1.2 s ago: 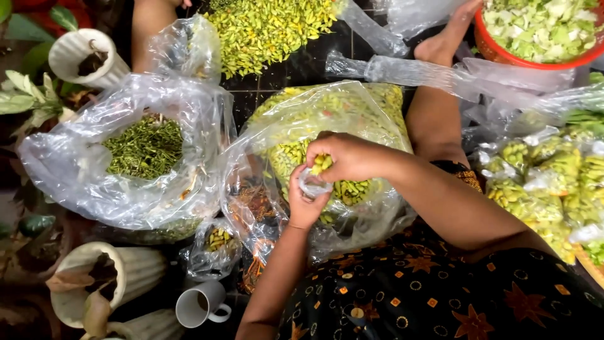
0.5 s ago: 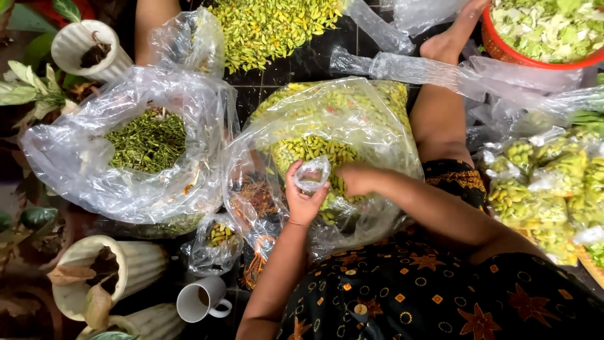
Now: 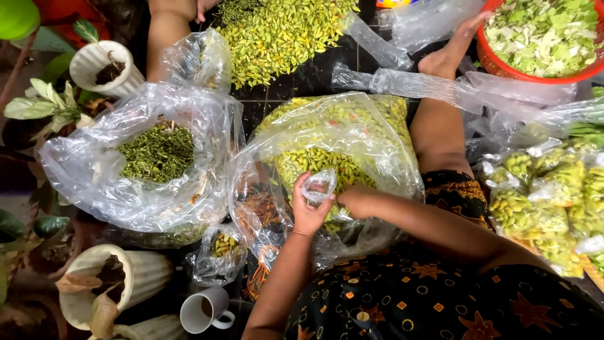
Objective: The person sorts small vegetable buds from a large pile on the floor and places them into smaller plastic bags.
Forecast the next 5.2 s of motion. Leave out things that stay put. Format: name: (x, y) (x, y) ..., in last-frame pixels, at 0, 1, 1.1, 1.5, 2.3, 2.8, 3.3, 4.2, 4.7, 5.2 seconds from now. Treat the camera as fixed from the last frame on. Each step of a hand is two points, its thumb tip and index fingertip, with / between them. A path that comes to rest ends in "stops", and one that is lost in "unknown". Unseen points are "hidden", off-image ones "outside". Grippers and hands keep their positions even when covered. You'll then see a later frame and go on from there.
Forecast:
small clear plastic bag of buds: (318, 188) (321, 190) (319, 188) (324, 190) (335, 190) (343, 191) (352, 209) (335, 203) (333, 207) (328, 196)
left hand: (335, 193)/(309, 171) (340, 199)/(304, 168) (343, 202)/(302, 170) (344, 201)/(312, 167) (339, 203)/(338, 205) (318, 185)/(319, 180) (335, 191)/(338, 189) (333, 201)/(337, 190) (328, 206)/(335, 198) (326, 206)/(317, 189)
right hand: (352, 213)/(346, 206) (333, 203)/(317, 175) (335, 198)/(318, 177) (331, 204)/(311, 163) (340, 208)/(324, 200) (374, 188)/(384, 196) (361, 184)/(354, 185) (341, 198)/(341, 193) (341, 197)/(339, 198) (339, 205)/(343, 208)

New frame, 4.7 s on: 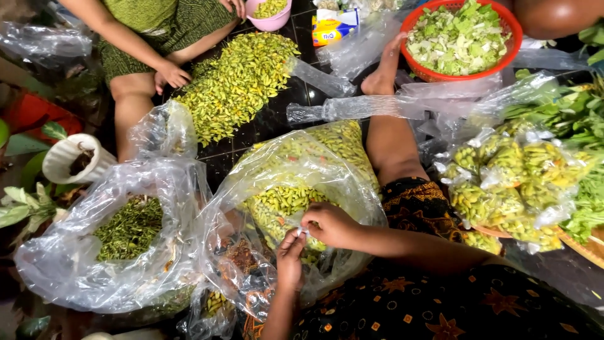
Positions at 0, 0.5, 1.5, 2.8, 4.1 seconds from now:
small clear plastic bag of buds: (306, 238) (298, 228) (437, 202) hidden hidden
left hand: (303, 237)/(308, 228) (299, 238)/(288, 224) (342, 252)/(326, 218) (330, 244)/(329, 230) (308, 268)/(302, 265)
right hand: (310, 227)/(307, 228) (310, 235)/(314, 237) (468, 194)/(466, 193) (386, 41)/(392, 29) (317, 227)/(312, 227)

